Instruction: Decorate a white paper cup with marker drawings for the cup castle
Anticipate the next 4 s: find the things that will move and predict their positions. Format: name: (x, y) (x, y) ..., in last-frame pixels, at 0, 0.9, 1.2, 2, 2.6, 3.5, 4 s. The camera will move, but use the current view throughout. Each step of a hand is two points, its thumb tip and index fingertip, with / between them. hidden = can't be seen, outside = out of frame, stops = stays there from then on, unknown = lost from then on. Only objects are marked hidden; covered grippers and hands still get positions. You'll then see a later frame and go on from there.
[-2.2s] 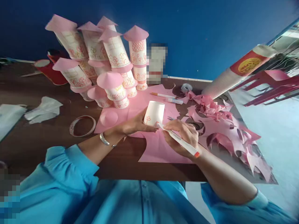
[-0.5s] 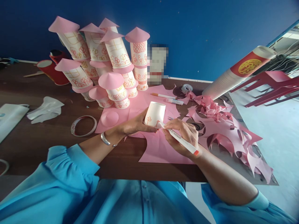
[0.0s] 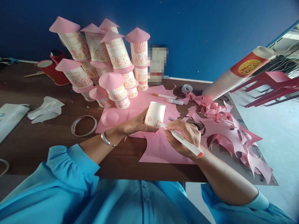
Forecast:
white marker with red end: (182, 139) (177, 140) (179, 139) (178, 138) (178, 135) (190, 129) (182, 133)
right hand: (165, 128)/(166, 131) (162, 130)/(163, 132) (163, 127)/(165, 130) (163, 127)/(164, 131) (165, 126)/(165, 129) (172, 121)/(174, 120) (167, 124)/(167, 126)

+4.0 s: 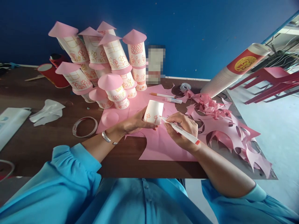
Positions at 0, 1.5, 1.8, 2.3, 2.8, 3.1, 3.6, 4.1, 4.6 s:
white marker with red end: (180, 130) (177, 132) (178, 132) (177, 133) (185, 132) (185, 126) (180, 133) (177, 136) (175, 136)
left hand: (158, 128)/(161, 114) (159, 128)/(161, 115) (158, 128)/(161, 114) (158, 128)/(160, 117) (157, 128)/(159, 115) (156, 124)/(161, 108) (159, 127)/(159, 113) (159, 128)/(159, 110) (160, 128)/(159, 110)
right hand: (166, 122)/(166, 124) (163, 123)/(164, 126) (164, 122)/(165, 125) (163, 123)/(164, 128) (167, 122)/(169, 122) (170, 119)/(171, 118) (163, 125)/(164, 124) (162, 126)/(162, 128) (161, 126)/(162, 129)

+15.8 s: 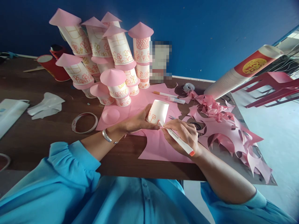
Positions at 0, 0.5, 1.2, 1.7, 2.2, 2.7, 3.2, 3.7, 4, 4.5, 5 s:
white marker with red end: (176, 138) (178, 138) (179, 140) (177, 139) (179, 137) (178, 138) (179, 138) (179, 139) (179, 138) (178, 140) (182, 140)

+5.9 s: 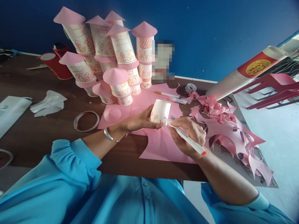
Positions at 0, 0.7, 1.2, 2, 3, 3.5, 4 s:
white marker with red end: (185, 136) (186, 139) (186, 140) (183, 141) (181, 140) stops
left hand: (164, 128)/(166, 111) (162, 126)/(164, 115) (157, 122)/(162, 117) (165, 127)/(163, 117) stops

